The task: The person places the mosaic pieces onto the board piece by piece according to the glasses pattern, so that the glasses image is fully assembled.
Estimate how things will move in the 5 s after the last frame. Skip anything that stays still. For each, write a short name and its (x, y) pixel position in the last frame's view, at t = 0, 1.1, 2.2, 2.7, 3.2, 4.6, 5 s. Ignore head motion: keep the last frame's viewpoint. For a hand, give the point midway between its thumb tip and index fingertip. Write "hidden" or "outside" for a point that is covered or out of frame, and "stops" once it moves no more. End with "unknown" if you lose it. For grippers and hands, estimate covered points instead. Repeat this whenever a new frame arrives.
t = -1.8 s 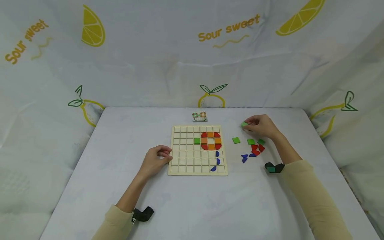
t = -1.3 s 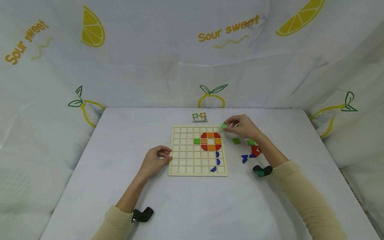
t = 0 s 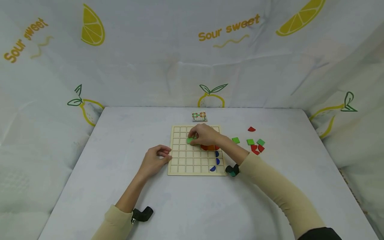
red quarter-circle tile: (251, 129) (251, 129) (251, 129) (251, 128) (250, 127) (196, 135) (192, 135)
right hand: (194, 142) (207, 132) (256, 129) (256, 130) (254, 129) (199, 136) (195, 136)

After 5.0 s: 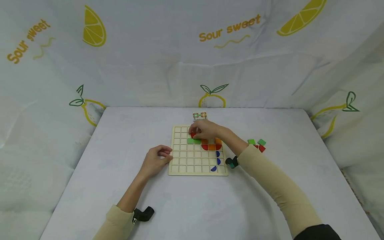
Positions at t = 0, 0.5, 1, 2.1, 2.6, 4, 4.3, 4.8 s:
green square tile: (237, 141) (237, 141) (237, 141) (237, 141) (237, 141) (237, 140) (232, 134) (213, 132)
right hand: (196, 136) (194, 135) (193, 135) (209, 129) (234, 133) (242, 142) (236, 136) (217, 133)

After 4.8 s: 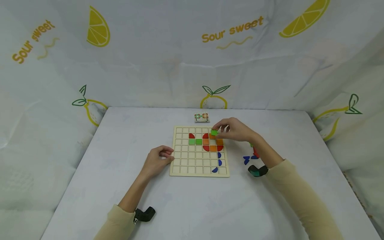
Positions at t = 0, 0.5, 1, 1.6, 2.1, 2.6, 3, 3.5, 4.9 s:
green square tile: (214, 133) (198, 134) (188, 136) stops
right hand: (219, 134) (201, 135) (191, 137) (189, 137) (191, 134) (209, 129) (228, 130) (252, 141) (257, 150)

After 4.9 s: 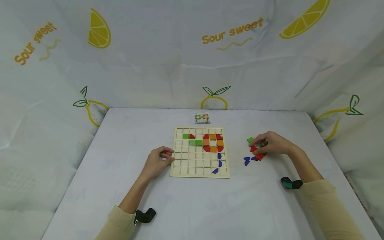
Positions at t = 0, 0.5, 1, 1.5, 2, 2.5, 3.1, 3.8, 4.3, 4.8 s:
red quarter-circle tile: (253, 149) (254, 149) (240, 141) (215, 134) (190, 133) (182, 134) (181, 134) stops
right hand: (257, 151) (258, 151) (245, 143) (219, 136) (194, 136) (186, 137) (184, 137) (183, 136) (183, 137) (186, 134)

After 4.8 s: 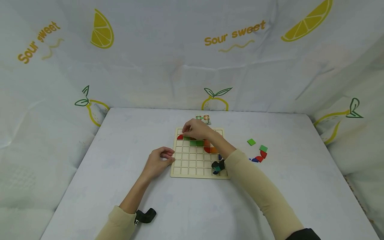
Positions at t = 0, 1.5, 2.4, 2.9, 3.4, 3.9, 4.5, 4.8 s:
green square tile: (251, 142) (250, 141) (249, 141) (237, 137) (216, 134) (192, 136) (181, 143) (180, 143)
right hand: (187, 135) (253, 142) (254, 142) (242, 138) (221, 135) (196, 138) (184, 144) (183, 145)

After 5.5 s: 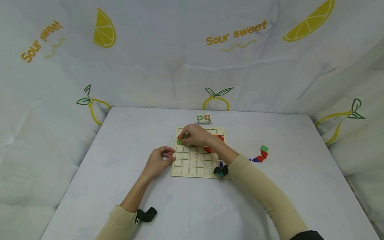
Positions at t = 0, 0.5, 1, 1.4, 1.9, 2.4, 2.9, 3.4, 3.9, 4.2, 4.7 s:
red quarter-circle tile: (260, 159) (260, 159) (260, 159) (260, 159) (260, 158) (260, 158) (259, 156) (247, 148) (220, 142) (203, 142) (181, 147)
right hand: (185, 142) (205, 134) (231, 136) (252, 150) (263, 161) (265, 161) (264, 160) (252, 152) (224, 145) (206, 144) (186, 151)

